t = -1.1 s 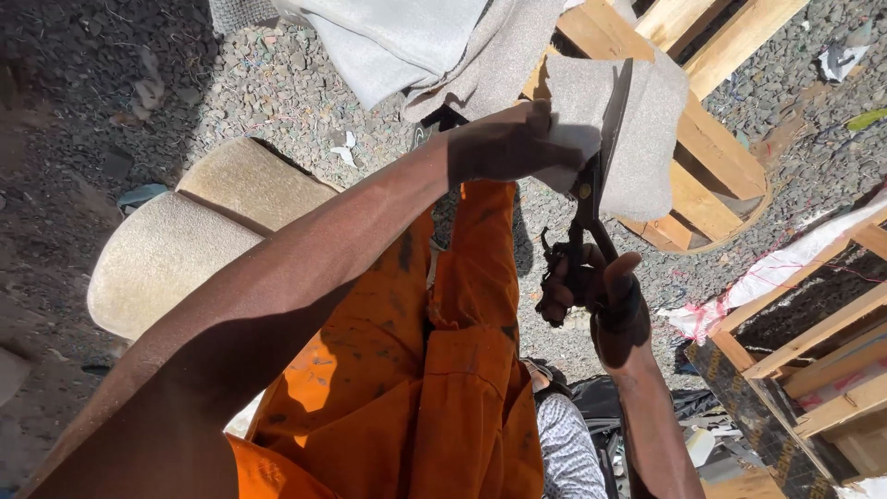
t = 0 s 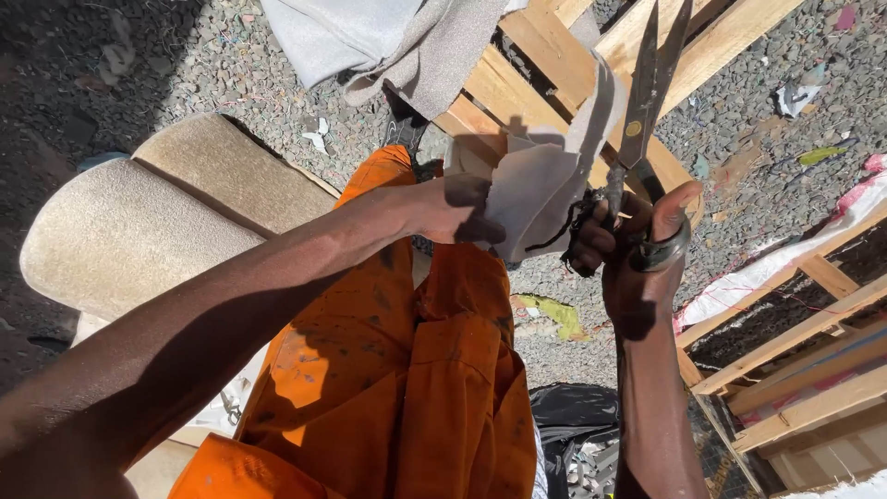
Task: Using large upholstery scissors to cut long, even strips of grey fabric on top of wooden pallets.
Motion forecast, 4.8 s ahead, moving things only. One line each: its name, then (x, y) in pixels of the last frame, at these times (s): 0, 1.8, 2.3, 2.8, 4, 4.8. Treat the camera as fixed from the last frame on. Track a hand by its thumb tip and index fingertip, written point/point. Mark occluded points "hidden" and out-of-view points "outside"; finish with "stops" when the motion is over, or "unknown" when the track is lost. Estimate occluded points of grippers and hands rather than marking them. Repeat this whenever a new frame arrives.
large black-handled upholstery scissors: (631, 146) (636, 245) (662, 259) (671, 264) (435, 376) (446, 360)
grey upholstery fabric sheet: (534, 187) hidden hidden hidden (488, 206) (472, 261)
right hand: (697, 194)/(588, 222) (659, 293)/(583, 291) (689, 315)/(605, 304) (696, 319)/(614, 308) (439, 403)/(418, 422) (442, 398)/(416, 411)

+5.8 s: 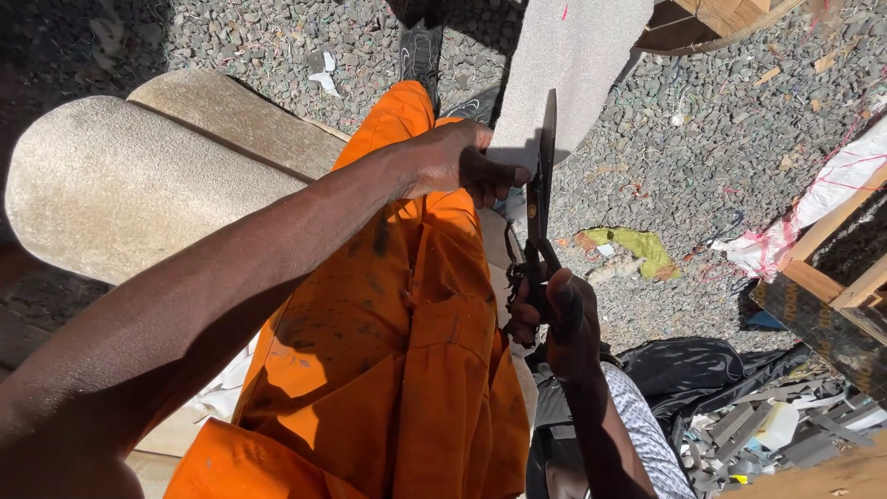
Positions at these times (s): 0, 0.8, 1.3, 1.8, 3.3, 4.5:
large black-handled upholstery scissors: (536, 215) (523, 213) (538, 179) (545, 161) (570, 97) (568, 83)
grey upholstery fabric sheet: (568, 69) (579, 14) outside outside outside outside
left hand: (514, 180)/(496, 179) (506, 175)/(502, 182) (505, 170)/(503, 190) (487, 178)/(511, 195) (464, 198)/(451, 231) (446, 201)/(432, 182)
right hand: (568, 270)/(514, 297) (555, 244)/(506, 285) (586, 217)/(518, 259) (592, 209)/(527, 248) (623, 130)/(541, 174) (609, 101)/(533, 173)

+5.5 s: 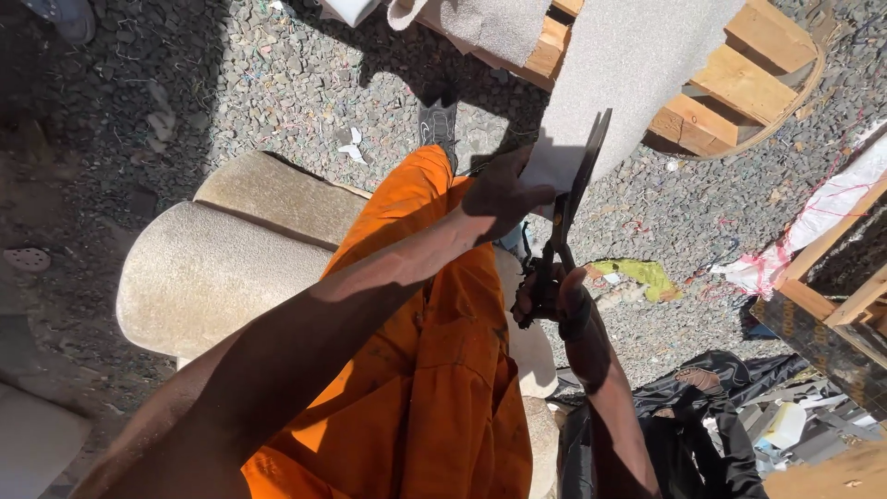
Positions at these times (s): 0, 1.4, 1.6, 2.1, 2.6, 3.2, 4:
large black-handled upholstery scissors: (561, 222) (560, 223) (570, 208) (577, 181) (596, 160) (628, 144) (632, 104)
grey upholstery fabric sheet: (631, 69) (614, 57) (628, 54) (624, 48) (638, 42) (653, 48) (639, 41)
left hand: (567, 193)/(558, 182) (546, 195)/(551, 211) (546, 202)/(545, 220) (534, 221)/(524, 239) (536, 225)/(527, 242) (528, 238)/(515, 256) (518, 275)/(502, 290)
right hand: (571, 259)/(521, 273) (594, 269)/(529, 297) (608, 256)/(523, 269) (648, 217)/(544, 248) (660, 207)/(554, 232) (675, 180)/(592, 220) (682, 151)/(588, 180)

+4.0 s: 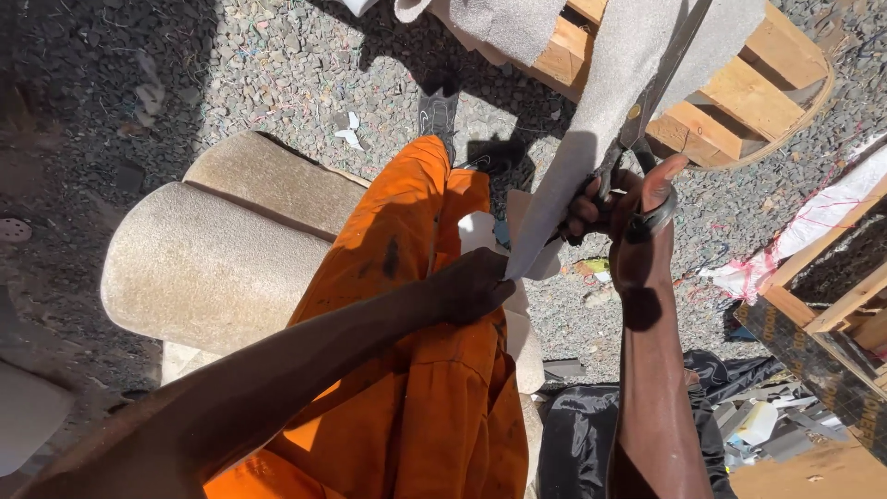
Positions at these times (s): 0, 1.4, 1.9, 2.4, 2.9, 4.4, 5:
large black-handled upholstery scissors: (633, 122) (623, 151) (627, 155) (614, 154) (601, 164) (630, 155) (642, 145)
grey upholstery fabric sheet: (644, 62) (662, 74) (650, 88) (647, 77) (634, 79) (637, 95) (643, 100)
left hand: (509, 281)/(493, 295) (533, 180)/(521, 109) (616, 139)/(586, 116) (597, 112)/(565, 74) (582, 113)/(585, 125) (565, 191)/(562, 201) (531, 240)/(523, 253)
right hand: (679, 175)/(584, 193) (653, 199)/(575, 223) (671, 199)/(583, 226) (637, 204)/(561, 228) (623, 225)/(545, 239) (666, 207)/(577, 214) (685, 198)/(621, 197)

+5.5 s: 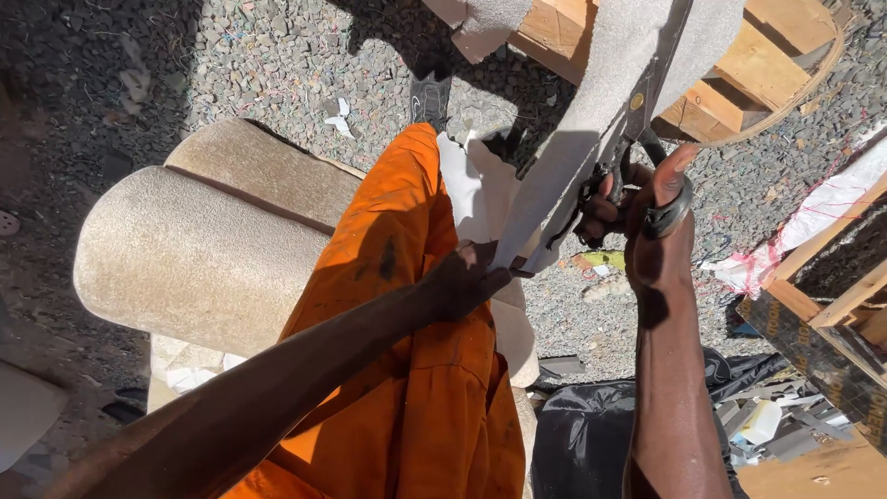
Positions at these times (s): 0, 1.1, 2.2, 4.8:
large black-handled upholstery scissors: (635, 111) (651, 132) (647, 120) outside
grey upholstery fabric sheet: (626, 69) (611, 139) (589, 127) (589, 2)
left hand: (519, 263)/(503, 275) (517, 343)/(503, 339) (502, 349)/(492, 348) outside
right hand: (697, 152)/(619, 191) (696, 169)/(619, 199) (705, 174)/(599, 190) (693, 60)/(585, 131)

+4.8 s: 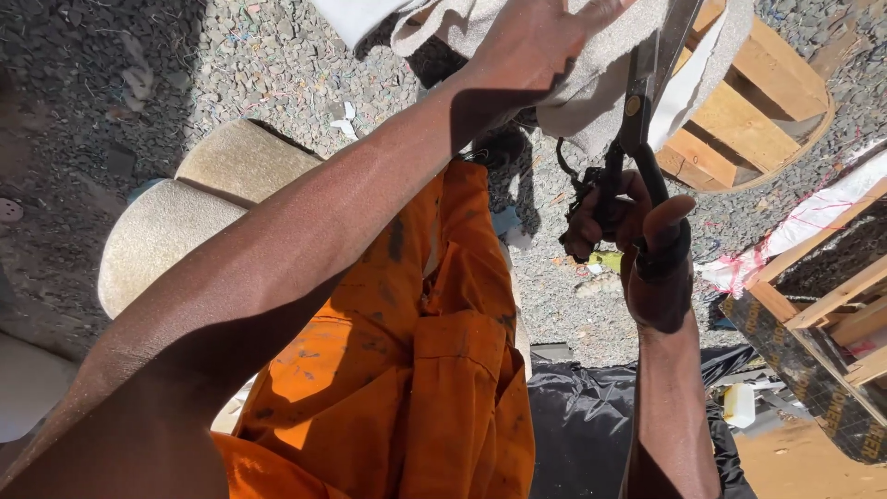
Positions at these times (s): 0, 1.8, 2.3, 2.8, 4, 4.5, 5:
large black-handled upholstery scissors: (633, 118) (711, 206) (645, 256) (599, 325) (575, 369) (579, 370) (581, 349)
grey upholstery fabric sheet: (596, 62) (591, 59) (588, 101) (560, 169) (570, 234) (560, 232) (551, 229)
left hand: (623, 7)/outside (545, 137)/(557, 145) (544, 133)/(525, 109) (554, 220)/(542, 202) (566, 286)/(562, 278) (563, 295)/(564, 275) (551, 288)/(542, 293)
right hand: (683, 206)/(586, 214) (741, 291)/(657, 275) (669, 326)/(622, 310) (582, 365)/(591, 369) (617, 410)/(571, 428) (615, 415)/(566, 415) (606, 396)/(572, 399)

